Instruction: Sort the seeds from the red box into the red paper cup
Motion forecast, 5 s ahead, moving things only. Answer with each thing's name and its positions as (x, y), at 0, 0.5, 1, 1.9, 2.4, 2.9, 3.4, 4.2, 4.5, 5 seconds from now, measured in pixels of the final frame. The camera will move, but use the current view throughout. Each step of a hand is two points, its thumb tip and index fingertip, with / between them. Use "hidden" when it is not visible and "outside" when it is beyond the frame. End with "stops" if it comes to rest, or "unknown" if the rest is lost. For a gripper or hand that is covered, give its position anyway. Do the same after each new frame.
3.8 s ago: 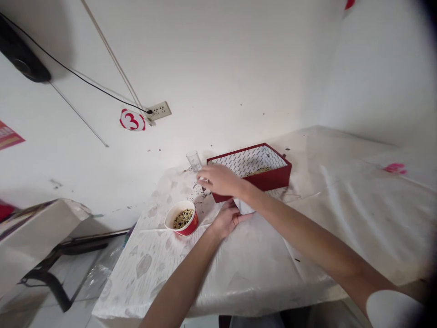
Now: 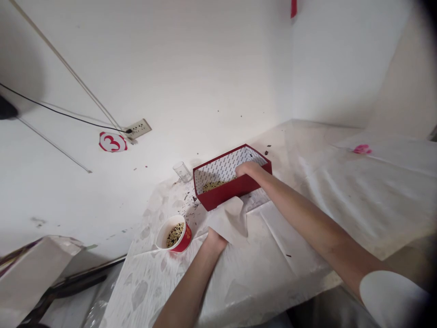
white paper tissue: (227, 220) (227, 211) (229, 214) (232, 215) (226, 218) (224, 214) (225, 215) (235, 215) stops
left hand: (221, 209)/(228, 206) (219, 209)/(221, 203) (223, 208)/(228, 198) (234, 214)/(236, 207) (236, 213)/(232, 200) (237, 212)/(236, 207) (237, 213)/(233, 205) (231, 207)/(236, 211) (233, 208)/(238, 214) (233, 207)/(239, 212)
right hand: (241, 185)/(243, 183) (240, 182)/(239, 180) (228, 196)/(226, 196) (241, 208)/(238, 207) (243, 210)/(238, 209) (241, 209)/(238, 209) (242, 210)/(237, 209) (236, 207)/(231, 205) (236, 207)/(233, 206) (237, 207)/(235, 206)

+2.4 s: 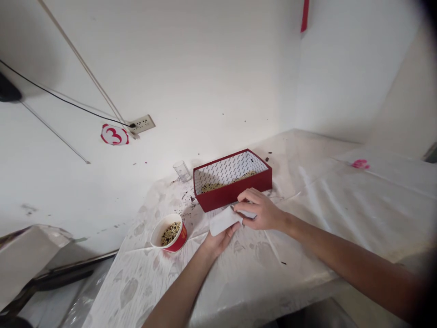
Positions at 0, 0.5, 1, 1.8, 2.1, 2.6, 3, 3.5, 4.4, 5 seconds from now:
white paper tissue: (225, 220) (222, 217) (223, 217) (233, 218) (234, 218) (234, 216) (236, 218) (232, 215) stops
left hand: (234, 216)/(231, 203) (236, 216)/(235, 210) (236, 217)/(232, 208) (231, 210)/(235, 214) (232, 210)/(237, 217) (232, 209)/(238, 215) (233, 210)/(240, 218) (233, 214)/(236, 211) (235, 212)/(242, 214) (234, 215)/(235, 214)

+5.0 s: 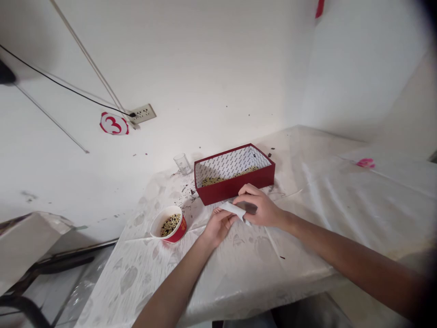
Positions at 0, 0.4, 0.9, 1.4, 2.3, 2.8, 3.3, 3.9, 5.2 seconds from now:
white paper tissue: (233, 210) (234, 210) (235, 212) (234, 209) (231, 210) (230, 211) (215, 218) (224, 209) (222, 206)
gray metal tweezers: (246, 207) (246, 206) (245, 208) (245, 206) hidden hidden hidden hidden (240, 200)
right hand: (243, 209)/(234, 205) (242, 210)/(236, 205) (242, 213)/(236, 208) (240, 208)/(236, 205) (172, 218)/(175, 220) (225, 168)/(226, 165) (245, 188)/(245, 186) (243, 184)/(242, 181) (231, 202)/(227, 200)

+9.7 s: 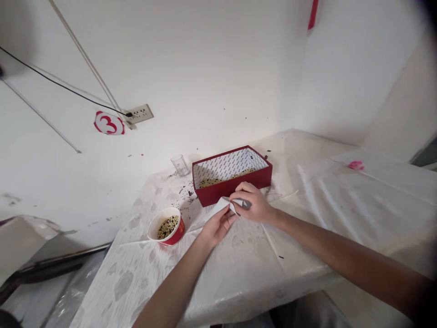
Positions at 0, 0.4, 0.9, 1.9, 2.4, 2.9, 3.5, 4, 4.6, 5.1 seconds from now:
white paper tissue: (220, 207) (217, 209) (216, 207) (216, 205) (217, 207) (217, 205) (218, 203) (221, 205) (225, 206) (223, 220)
left hand: (228, 205)/(231, 203) (227, 206)/(227, 201) (229, 206)/(228, 201) (226, 203)/(229, 201) (229, 207)/(228, 202) (228, 206)/(228, 202) (226, 204)/(227, 201) (225, 203)/(228, 200) (230, 213)/(229, 209) (233, 215)/(232, 210)
right hand: (234, 203)/(229, 201) (233, 203)/(225, 202) (233, 201)/(224, 200) (233, 200)/(225, 198) (233, 204)/(224, 202) (233, 204)/(224, 201) (232, 201)/(225, 199) (203, 208)/(198, 206) (209, 174)/(206, 171) (244, 173)/(245, 166)

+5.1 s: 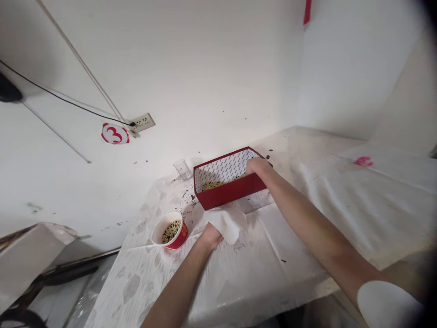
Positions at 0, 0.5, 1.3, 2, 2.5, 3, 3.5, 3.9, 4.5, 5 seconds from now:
white paper tissue: (224, 223) (231, 220) (227, 212) (225, 214) (223, 215) (224, 215) (221, 214) (222, 215) (221, 212) (223, 217)
left hand: (234, 219)/(233, 213) (236, 219)/(233, 211) (227, 209)/(227, 203) (229, 212)/(228, 206) (228, 213)/(227, 205) (230, 214)/(228, 208) (226, 211)/(226, 203) (228, 212)/(225, 207) (227, 211)/(225, 203) (231, 215)/(228, 208)

